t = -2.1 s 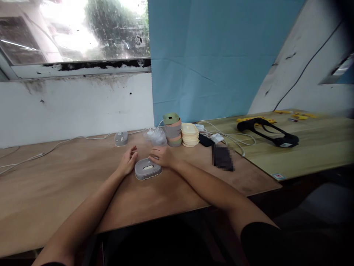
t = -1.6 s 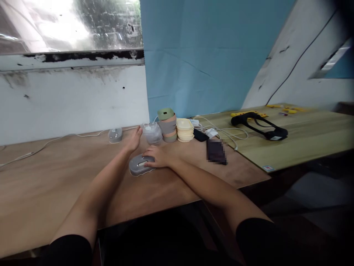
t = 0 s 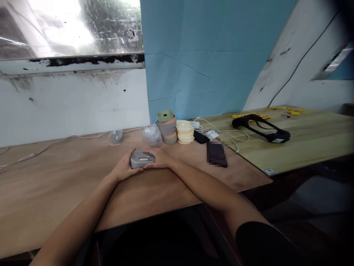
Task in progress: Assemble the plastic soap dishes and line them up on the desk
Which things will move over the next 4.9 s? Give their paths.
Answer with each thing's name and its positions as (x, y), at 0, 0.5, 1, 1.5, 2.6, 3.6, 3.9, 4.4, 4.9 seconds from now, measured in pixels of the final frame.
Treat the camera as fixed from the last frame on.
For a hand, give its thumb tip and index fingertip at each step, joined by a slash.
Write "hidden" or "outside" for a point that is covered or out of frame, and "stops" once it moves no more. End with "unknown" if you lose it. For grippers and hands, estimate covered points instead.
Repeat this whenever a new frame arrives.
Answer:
grey slotted soap dish tray: (143, 159) (147, 148) (157, 153) (162, 151) (149, 156) (149, 156) (149, 156) (149, 156) (145, 157)
cream soap dish base: (143, 160) (144, 162) (142, 164) (142, 164) (141, 161) (187, 124) (185, 124) stops
left hand: (141, 169)/(135, 148) (141, 169)/(131, 143) (136, 162)/(138, 154) (133, 159)/(135, 155) (128, 154)/(134, 154) (132, 157)/(137, 154) (133, 157)/(137, 155) (133, 157)/(137, 155) (127, 145)/(123, 140)
right hand: (145, 168)/(142, 151) (150, 151)/(149, 144) (158, 139)/(158, 147) (166, 134)/(164, 149) (150, 156)/(148, 151) (201, 122)/(193, 127) (195, 123)/(192, 132) (201, 124)/(194, 130) (147, 156)/(151, 157)

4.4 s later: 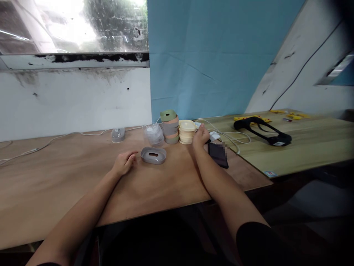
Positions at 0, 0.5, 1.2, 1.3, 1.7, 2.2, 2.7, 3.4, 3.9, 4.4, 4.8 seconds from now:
grey slotted soap dish tray: (153, 155) (148, 154) (154, 152) (155, 151) (168, 153) (178, 149) stops
grey slotted soap dish tray: (118, 135) (118, 135) (119, 138) (120, 139) (122, 147) (133, 153) (138, 154) (144, 152) (140, 156) stops
clear plastic lid: (118, 134) (118, 134) (119, 136) (120, 137) (121, 145) (133, 150) (138, 151) (146, 148) (145, 142) (150, 132) (145, 124)
left hand: (134, 155)/(138, 153) (128, 143)/(125, 138) (126, 143)/(121, 136) (126, 144)/(121, 138) (122, 144)/(118, 141) (133, 154)/(132, 146) (139, 160)/(138, 146) (142, 158)/(138, 142) (138, 152)/(135, 145) (135, 148)/(129, 137) (137, 150)/(135, 141)
right hand: (203, 125)/(196, 130) (149, 154)/(152, 155) (144, 169)/(139, 158) (145, 168)/(140, 157) (146, 164)/(149, 158) (154, 152)/(158, 152) (148, 157)/(146, 146) (157, 141)/(158, 144) (156, 144)/(157, 133) (149, 139)/(153, 137) (142, 130)/(146, 128)

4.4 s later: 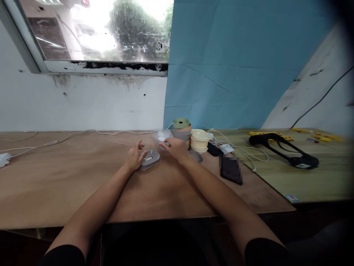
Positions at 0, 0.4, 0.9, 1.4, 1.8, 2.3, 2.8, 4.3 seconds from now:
clear plastic lid: (163, 137) (158, 129) (158, 135) (153, 139) (152, 140) (151, 142) stops
left hand: (146, 151)/(142, 139) (148, 153)/(146, 144) (148, 153)/(148, 145) (148, 153)/(148, 147) (149, 153)/(149, 150) (141, 146)/(143, 145) (142, 147)/(139, 143) (143, 147)/(146, 145)
right hand: (160, 143)/(164, 142) (154, 134)/(158, 133) (154, 136)/(158, 135) (154, 141)/(158, 140) (152, 144)/(155, 143) (151, 146)/(153, 144) (152, 164)/(152, 158) (154, 169)/(153, 165)

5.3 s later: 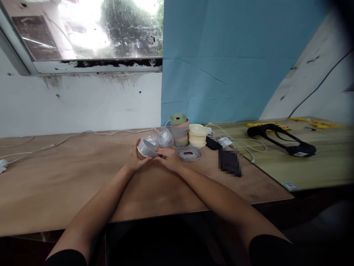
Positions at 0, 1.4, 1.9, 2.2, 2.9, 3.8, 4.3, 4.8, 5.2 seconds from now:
grey slotted soap dish tray: (148, 149) (193, 145) (192, 152) stops
cream soap dish base: (143, 151) (153, 162) (154, 162) (154, 162) (153, 156) (175, 126) (201, 127) stops
left hand: (151, 159)/(139, 138) (156, 167)/(152, 146) (156, 167)/(152, 146) (155, 166)/(152, 146) (153, 160)/(149, 143) (148, 148)/(147, 144) (152, 152)/(150, 146) (152, 152)/(150, 146) (153, 154)/(152, 149)
right hand: (154, 159)/(153, 155) (203, 135)/(202, 136) (200, 144)/(201, 147) (200, 144)/(203, 145) (192, 142)/(198, 146) (188, 133)/(186, 138) (214, 125)/(208, 131) (211, 126)/(207, 133) (209, 128)/(205, 132)

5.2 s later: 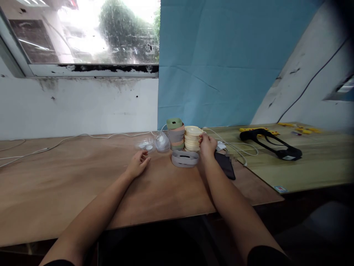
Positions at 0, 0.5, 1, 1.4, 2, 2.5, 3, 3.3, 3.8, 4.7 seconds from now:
cream soap dish base: (194, 131) (193, 131) (193, 131) (193, 131) (193, 131) (193, 131) (194, 129) (196, 120) (150, 154) (152, 166)
left hand: (149, 158)/(148, 153) (151, 164)/(151, 159) (152, 168)/(152, 160) (152, 168)/(151, 161) (152, 168)/(151, 161) (152, 168)/(151, 160) (152, 169)/(150, 160) (152, 168)/(151, 160) (141, 152)/(142, 149) (147, 159)/(145, 161)
right hand: (204, 132)/(200, 136) (155, 166)/(155, 168) (158, 168)/(157, 166) (158, 166)/(158, 163) (159, 166)/(158, 163) (194, 135)/(193, 134) (196, 136)/(195, 133) (201, 133)/(203, 129) (162, 150)/(160, 153) (161, 157)/(162, 160)

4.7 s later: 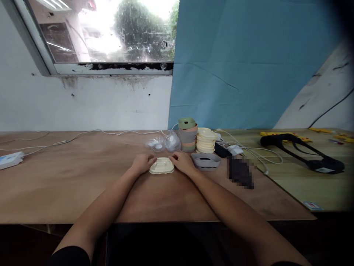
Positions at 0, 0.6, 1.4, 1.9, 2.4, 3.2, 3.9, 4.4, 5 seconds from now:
green slotted soap dish tray: (187, 123) (187, 123) (163, 149) (161, 160) (161, 162) stops
left hand: (156, 158)/(154, 159) (156, 159)/(156, 159) (152, 151)/(149, 140) (153, 151)/(154, 157) (153, 154)/(153, 159) (148, 145)/(144, 138) (150, 147)/(150, 145) (147, 143)/(147, 142) (143, 143)/(146, 144)
right hand: (170, 156)/(172, 159) (184, 126)/(185, 122) (177, 143)/(173, 145) (172, 151)/(174, 162) (171, 155)/(173, 162) (169, 158)/(173, 165) (168, 158)/(174, 166) (168, 158)/(173, 166) (166, 159)/(171, 141)

